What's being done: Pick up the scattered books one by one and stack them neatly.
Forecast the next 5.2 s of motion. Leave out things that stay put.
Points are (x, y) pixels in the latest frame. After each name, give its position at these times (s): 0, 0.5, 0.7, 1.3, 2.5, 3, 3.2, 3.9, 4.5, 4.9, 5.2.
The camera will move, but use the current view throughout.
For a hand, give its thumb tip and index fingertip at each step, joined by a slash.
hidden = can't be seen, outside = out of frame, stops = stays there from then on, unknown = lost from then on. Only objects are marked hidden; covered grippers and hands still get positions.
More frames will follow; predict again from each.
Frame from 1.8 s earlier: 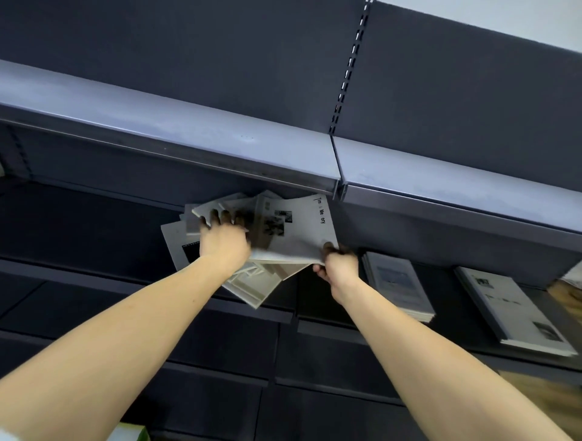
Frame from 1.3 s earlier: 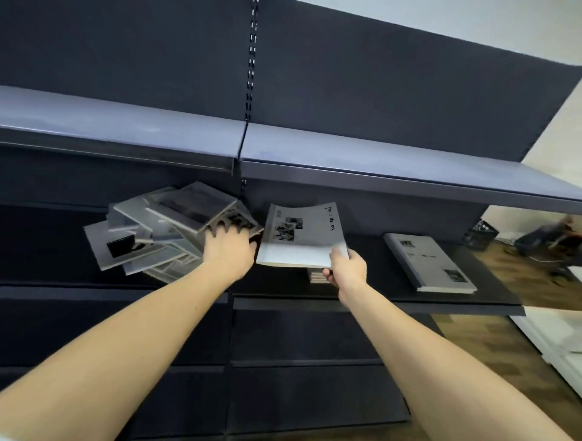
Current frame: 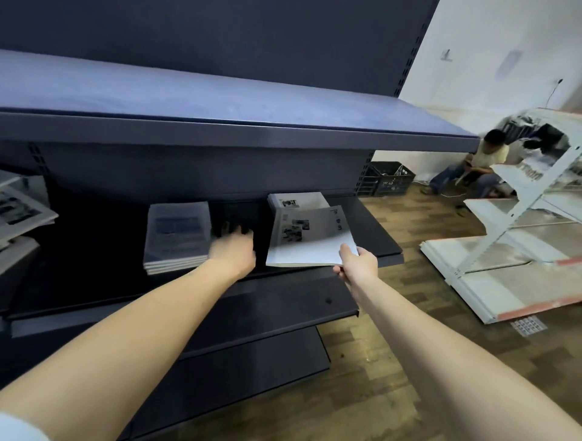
large white notebook with photo collage: (311, 236) (313, 227) (313, 225) (307, 221) (301, 219) stops
left hand: (250, 251)/(250, 232) (270, 241)/(263, 227) (276, 239)/(266, 226) (285, 241)/(274, 228) (74, 310)/(30, 293) outside outside outside outside outside outside
right hand: (345, 248)/(357, 248) (346, 230)/(353, 231) (340, 222)/(343, 228) (329, 234)/(335, 224) (129, 285)/(123, 256) outside outside outside outside outside outside

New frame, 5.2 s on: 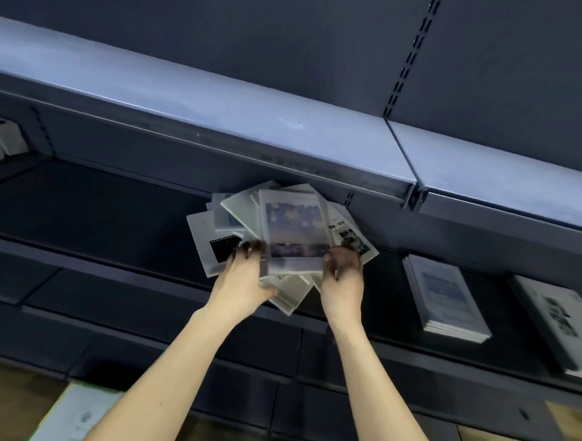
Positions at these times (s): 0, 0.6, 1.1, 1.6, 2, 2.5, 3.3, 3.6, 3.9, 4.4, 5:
small notebook with purple sunset cover: (295, 231) (297, 234) (310, 241) (399, 255) (466, 279) (468, 298) (448, 291) (452, 293) (453, 293) (458, 294) (458, 294)
Time & Memory notebook with beige spine: (344, 235) (344, 235) (344, 235) (344, 235) (344, 235) (344, 235) (344, 235) (344, 235) (344, 235) (344, 235) (317, 233)
left hand: (278, 286)/(264, 240) (283, 288)/(268, 245) (281, 285)/(263, 239) (365, 284)/(348, 241) (422, 297)/(406, 255) (437, 316)/(423, 277) (440, 304)/(436, 277) (446, 307)/(437, 279) (435, 315)/(424, 280) (392, 299)/(379, 264) (308, 285)/(286, 250)
right hand: (327, 258)/(327, 253) (321, 263)/(326, 264) (344, 254)/(336, 255) (440, 276)/(428, 275) (507, 301)/(501, 304) (512, 312)/(505, 313) (475, 310)/(494, 317) (476, 312)/(496, 319) (478, 311)/(494, 308) (432, 291)/(436, 278) (355, 253)/(364, 241)

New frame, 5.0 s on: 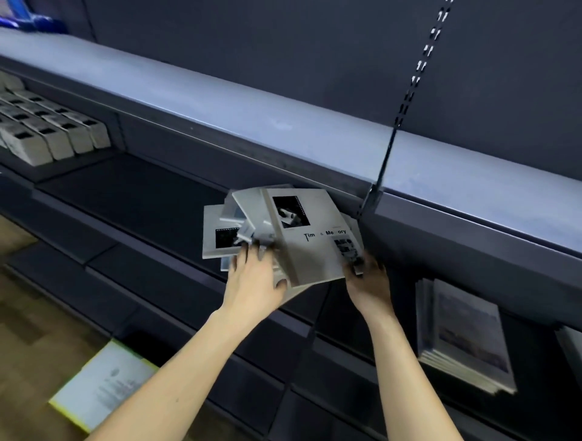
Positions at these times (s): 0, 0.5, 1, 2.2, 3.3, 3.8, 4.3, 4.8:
Time & Memory notebook with beige spine: (311, 235) (307, 248) (314, 254) outside outside outside outside outside
left hand: (284, 280)/(272, 244) (250, 266)/(252, 235) (256, 251)/(256, 229) outside/(510, 414) outside outside outside outside
right hand: (344, 259)/(361, 251) (327, 266)/(344, 273) (342, 279)/(339, 275) outside outside outside outside outside

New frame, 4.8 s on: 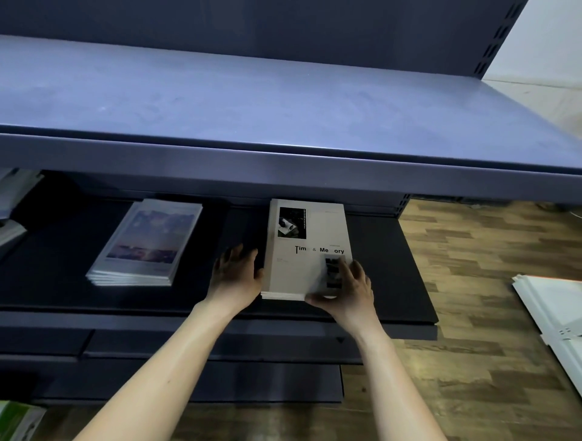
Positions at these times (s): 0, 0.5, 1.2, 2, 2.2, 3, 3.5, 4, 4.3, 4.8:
left hand: (262, 266)/(255, 245) (261, 271)/(254, 248) (174, 319)/(157, 296) outside outside outside outside outside outside outside
right hand: (306, 295)/(342, 254) (307, 289)/(347, 250) (210, 318)/(221, 275) outside outside outside outside outside outside outside

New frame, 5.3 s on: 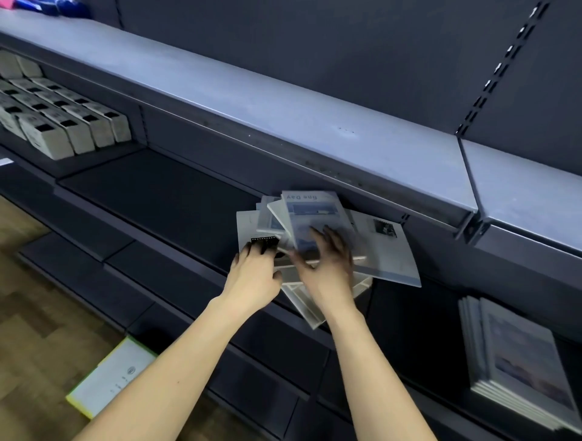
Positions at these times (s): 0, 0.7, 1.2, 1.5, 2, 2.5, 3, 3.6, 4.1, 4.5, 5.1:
small blue Fine Day notebook: (318, 225) (346, 237) (364, 250) (363, 256) (370, 295) (465, 350) (565, 414) (558, 384) (533, 359) (525, 353) (524, 351)
left hand: (276, 269)/(275, 241) (284, 270)/(281, 243) (290, 272)/(290, 250) (287, 271)/(291, 242) (303, 301)/(310, 272) (385, 340)/(398, 299) (493, 412)/(495, 363) (513, 403)/(511, 359) (499, 365)/(492, 335) (501, 357)/(490, 329) (503, 356)/(492, 328)
right hand: (296, 249)/(311, 227) (309, 265)/(317, 238) (340, 270)/(390, 279) (352, 286)/(373, 280) (393, 335)/(393, 328) (503, 413)/(507, 390) outside outside (576, 387)/(573, 392) (554, 382)/(562, 372) (545, 375)/(548, 361)

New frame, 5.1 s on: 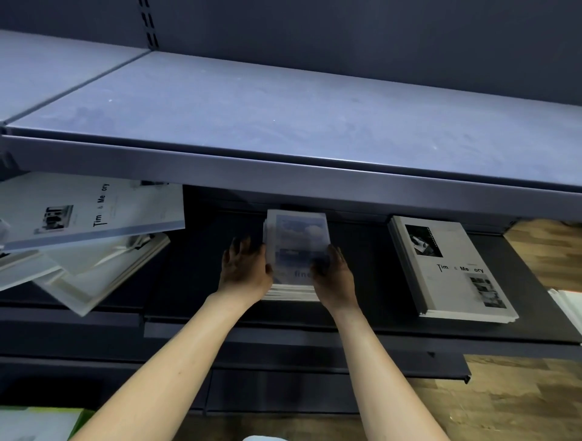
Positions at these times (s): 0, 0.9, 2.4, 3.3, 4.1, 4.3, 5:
Time & Memory notebook with blue spine: (96, 209) (96, 209) (96, 209) (95, 215) (95, 244) (94, 250) (161, 285)
left hand: (268, 260)/(265, 239) (216, 298)/(202, 269) outside (34, 268)/(20, 237) (16, 288)/(8, 266) (7, 291)/(7, 268) (58, 312)/(68, 279)
right hand: (314, 261)/(320, 248) (250, 280)/(266, 251) (97, 256)/(127, 224) (124, 235)/(172, 196) (118, 248)/(148, 257) (140, 251)/(144, 255) (209, 330)/(196, 329)

